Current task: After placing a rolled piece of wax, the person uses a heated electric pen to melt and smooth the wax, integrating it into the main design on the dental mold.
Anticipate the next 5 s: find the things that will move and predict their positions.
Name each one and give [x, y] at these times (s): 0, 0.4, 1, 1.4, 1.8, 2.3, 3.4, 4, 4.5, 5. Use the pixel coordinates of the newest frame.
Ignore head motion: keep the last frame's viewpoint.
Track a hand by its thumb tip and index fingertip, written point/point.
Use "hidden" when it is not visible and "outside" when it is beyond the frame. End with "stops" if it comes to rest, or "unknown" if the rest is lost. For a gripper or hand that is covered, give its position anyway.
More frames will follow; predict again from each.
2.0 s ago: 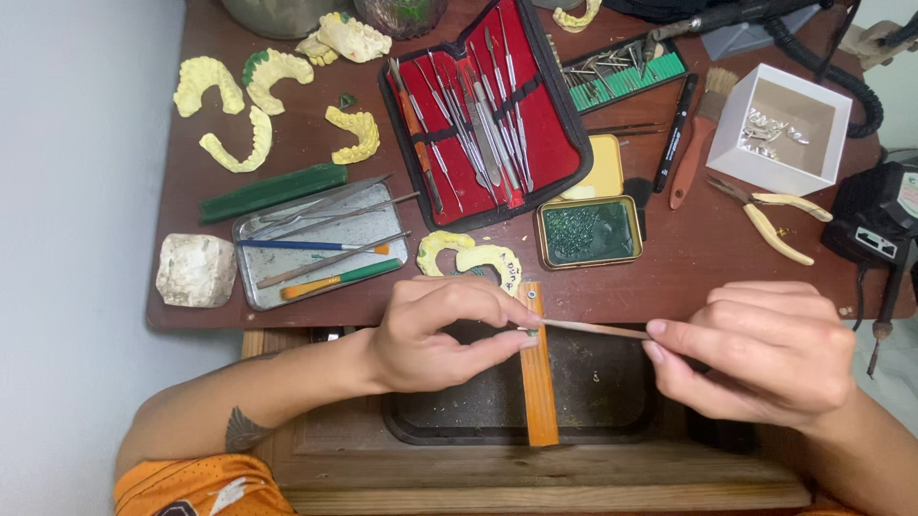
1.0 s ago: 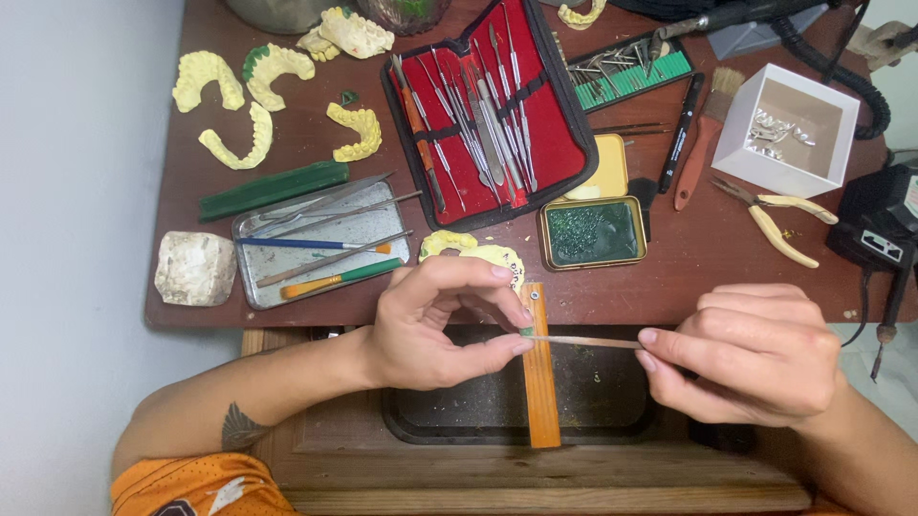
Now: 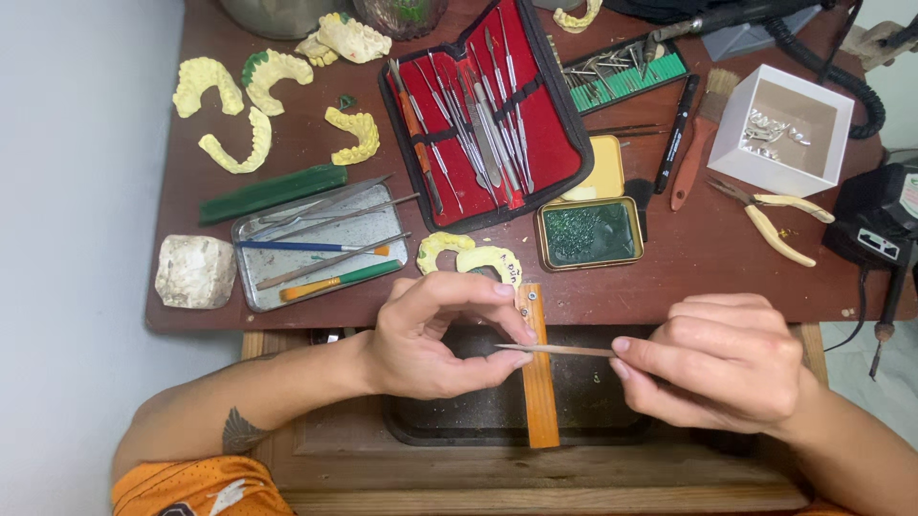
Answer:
thin metal needle file: [588, 351] [593, 350] [585, 353] [596, 356] [582, 352] [613, 283] hidden hidden hidden hidden
small green wax piece: [525, 348] [529, 351] [527, 351] [528, 353] [528, 350] [505, 261] [473, 225] [498, 317] [513, 340] [516, 327]
yellow dental mold with black writing: [492, 262] [492, 262] [492, 262] [492, 262] [492, 262] [492, 262] [485, 284] [550, 332] [529, 337] [536, 318]
left hand: [527, 355]/[506, 293] [532, 365]/[513, 292] [525, 366]/[505, 288] [525, 366]/[505, 292] [525, 361]/[498, 294] [506, 269]/[493, 256] [468, 231]/[447, 203] [500, 326]/[467, 322] [511, 358]/[493, 346] [516, 338]/[498, 336]
right hand: [610, 357]/[617, 342] [611, 352]/[618, 338] [612, 359]/[618, 346] [619, 360]/[624, 344] [598, 357]/[608, 342] [635, 289]/[637, 287] [510, 270]/[497, 277] [557, 340]/[534, 290] [540, 373]/[520, 313] [535, 364]/[538, 295]

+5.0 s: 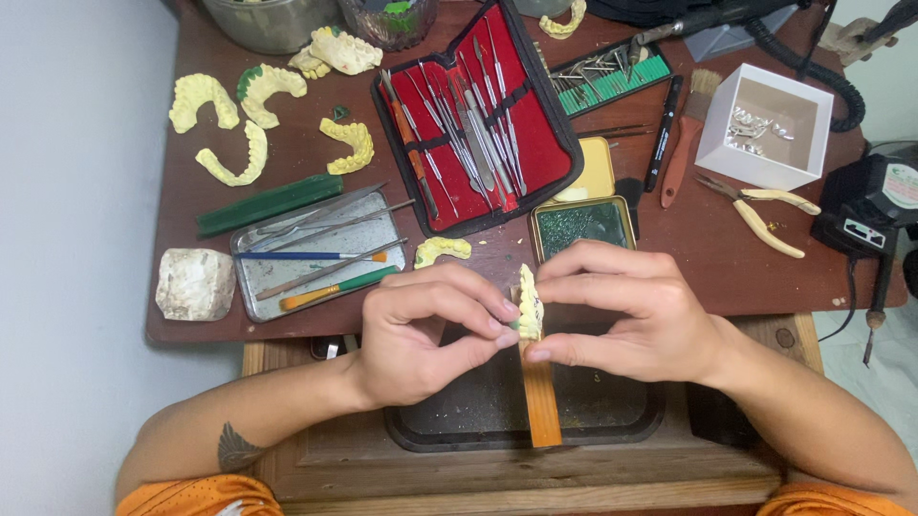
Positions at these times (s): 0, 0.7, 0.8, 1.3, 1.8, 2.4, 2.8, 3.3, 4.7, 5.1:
small green wax piece: [514, 325] [522, 329] [523, 332] [527, 344] [543, 358] [540, 351] [552, 350] [550, 347] [539, 331] [533, 339]
yellow dental mold with black writing: [529, 305] [537, 308] [537, 309] [533, 294] [549, 328] [543, 321] [549, 339] [554, 348] [571, 345] [561, 330]
left hand: [515, 336]/[497, 334] [519, 339]/[499, 319] [520, 341]/[499, 323] [528, 357]/[503, 339] [530, 367]/[512, 305] [518, 369]/[508, 356] [525, 394]/[510, 378] [527, 401]/[506, 373] [529, 376]/[526, 319] [530, 347]/[527, 339]
right hand: [534, 362]/[535, 294] [525, 363]/[539, 302] [527, 360]/[538, 302] [534, 348]/[546, 313] [543, 371]/[537, 329] [550, 362]/[539, 328] [556, 364]/[541, 329] [561, 365]/[544, 323] [557, 353]/[561, 336] [537, 377]/[564, 362]

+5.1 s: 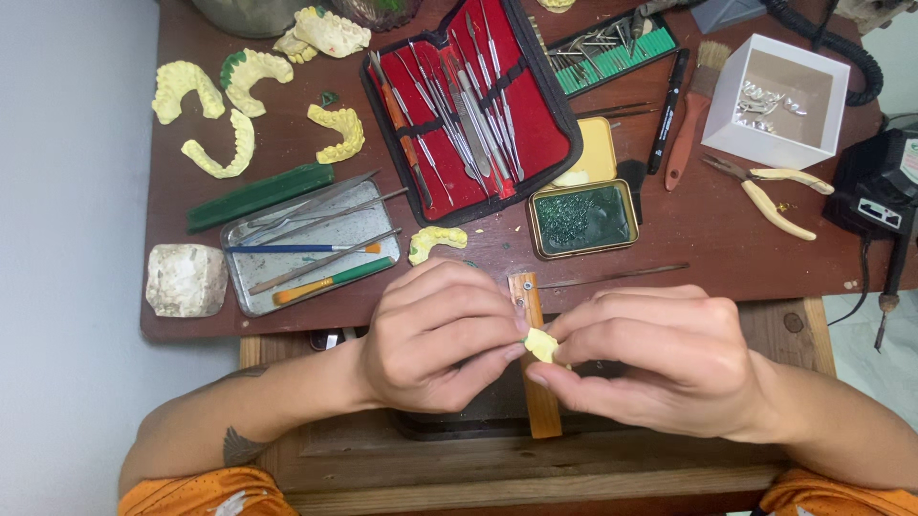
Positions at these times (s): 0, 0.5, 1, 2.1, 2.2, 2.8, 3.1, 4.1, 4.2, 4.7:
small green wax piece: [527, 335] [520, 345] hidden [503, 350] hidden hidden hidden hidden hidden [531, 393]
yellow dental mold with black writing: [541, 344] [540, 352] [536, 353] [543, 343] [541, 346] [557, 279] [622, 317] [609, 355] [610, 356] [578, 341]
left hand: [523, 343]/[520, 334] [520, 351]/[518, 339] [520, 348]/[515, 338] [513, 358]/[496, 349] [505, 352]/[498, 350] [497, 282]/[493, 275] [405, 421]/[401, 431] [459, 331]/[443, 334] [469, 352]/[481, 328] [540, 419]/[530, 352]
right hand: [530, 374]/[559, 359] [529, 378]/[555, 374] [532, 379]/[551, 373] [539, 365]/[567, 357] [535, 366]/[563, 358] [564, 280]/[592, 284] [633, 302]/[632, 287] [620, 338]/[613, 327] [620, 338]/[612, 330] [592, 339]/[601, 324]

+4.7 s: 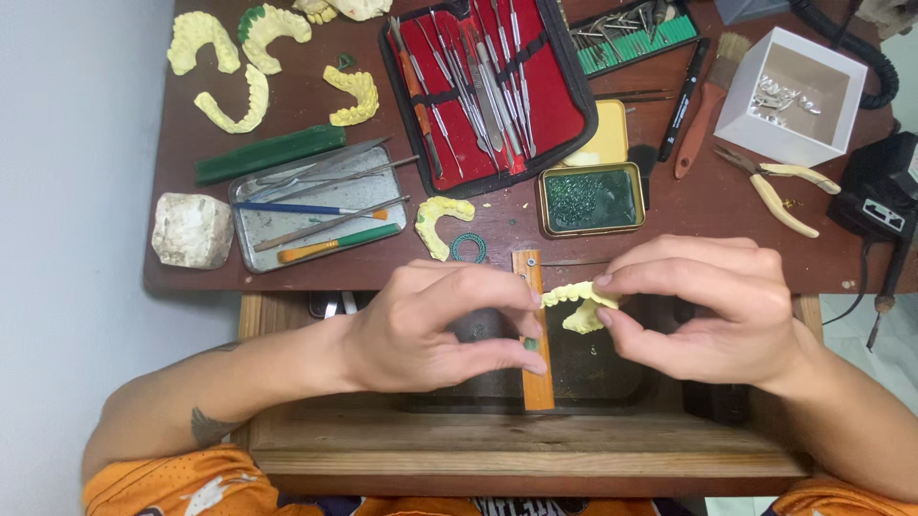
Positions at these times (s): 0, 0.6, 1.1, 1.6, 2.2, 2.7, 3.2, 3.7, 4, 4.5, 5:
small green wax piece: [531, 344] [547, 422] [541, 340] [529, 327] [523, 322] [515, 326] [515, 330] [505, 322] [501, 328] [507, 344] hidden
yellow dental mold with black writing: [579, 302] [558, 307] [562, 296] [559, 294] [560, 296] [556, 297] [556, 296] [555, 296] [556, 297] [555, 297] [568, 326]
left hand: [537, 371]/[533, 302] [560, 453]/[544, 378] [538, 363]/[527, 278] [525, 353]/[522, 272] [520, 342]/[525, 311] [525, 354]/[513, 314] [521, 357]/[511, 325] [512, 348]/[497, 314] [499, 351]/[493, 323] [505, 373]/[489, 339] [525, 328]/[538, 320]
right hand: [593, 302]/[603, 287] [573, 318]/[585, 304] [573, 306]/[586, 292] [576, 302]/[585, 290] [574, 305]/[583, 293] [571, 304]/[580, 293] [571, 304]/[580, 293] [571, 304]/[583, 293] [574, 304]/[581, 296] [575, 306]/[583, 295] [575, 333]/[608, 321]

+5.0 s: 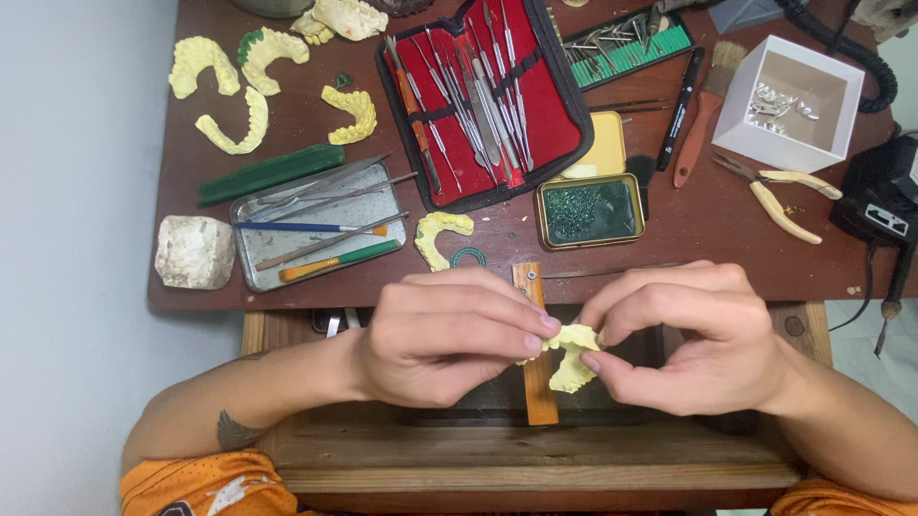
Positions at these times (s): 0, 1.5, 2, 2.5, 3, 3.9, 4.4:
thin metal needle file: [614, 271] [614, 271] [614, 271] [614, 271] [602, 273] [562, 333] [557, 335]
small green wax piece: hidden [547, 353] [553, 357] [541, 301] [537, 332] [536, 351] [538, 344]
yellow dental mold with black writing: [569, 351] [552, 343] [555, 345] [544, 319] [535, 333] [523, 340] [520, 336]
left hand: [525, 355]/[538, 347] [553, 360]/[549, 340] [545, 369]/[540, 342] [533, 340]/[564, 305] [544, 348]/[556, 330] [537, 367]/[542, 343] [545, 363]/[543, 339]
right hand: [577, 356]/[609, 345] [563, 358]/[622, 373] [573, 371]/[583, 351] [597, 293]/[601, 271] [600, 279]/[596, 271] [571, 338]/[565, 330] [567, 347]/[560, 330]

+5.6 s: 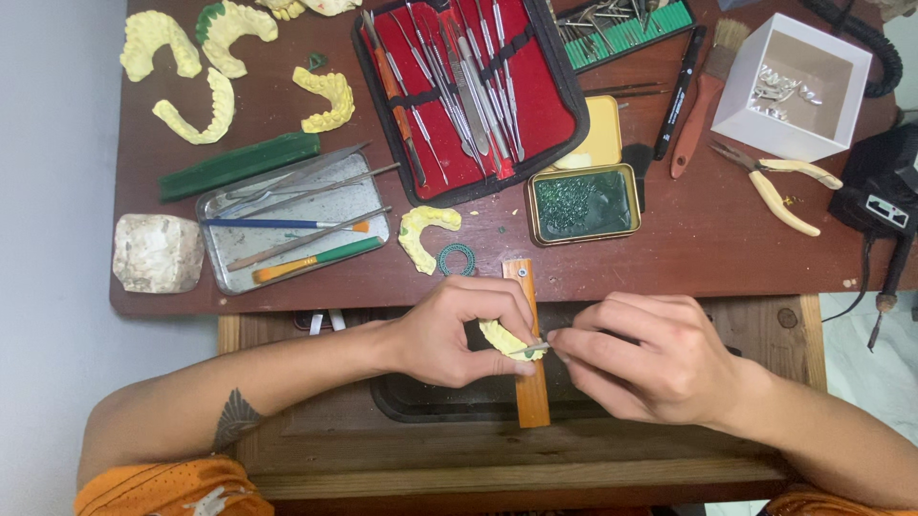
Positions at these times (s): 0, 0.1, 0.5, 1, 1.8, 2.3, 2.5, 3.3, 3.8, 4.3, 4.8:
thin metal needle file: [551, 343] [550, 345] [550, 348] [546, 346] [543, 351] [542, 348] [576, 323] [577, 324] [581, 322] [583, 326] [588, 325]
left hand: [536, 371]/[532, 349] [533, 374]/[534, 348] [534, 375]/[531, 353] [533, 376]/[527, 350] [531, 381]/[529, 353] [527, 385]/[525, 357] [526, 390]/[530, 361] stops
right hand: [562, 350]/[558, 337] [563, 352]/[560, 339] [560, 353]/[557, 340] [556, 355]/[553, 339] [555, 363]/[544, 344] [558, 358]/[543, 343] [562, 358]/[546, 343] [556, 354]/[541, 349] [561, 356]/[548, 347] stops

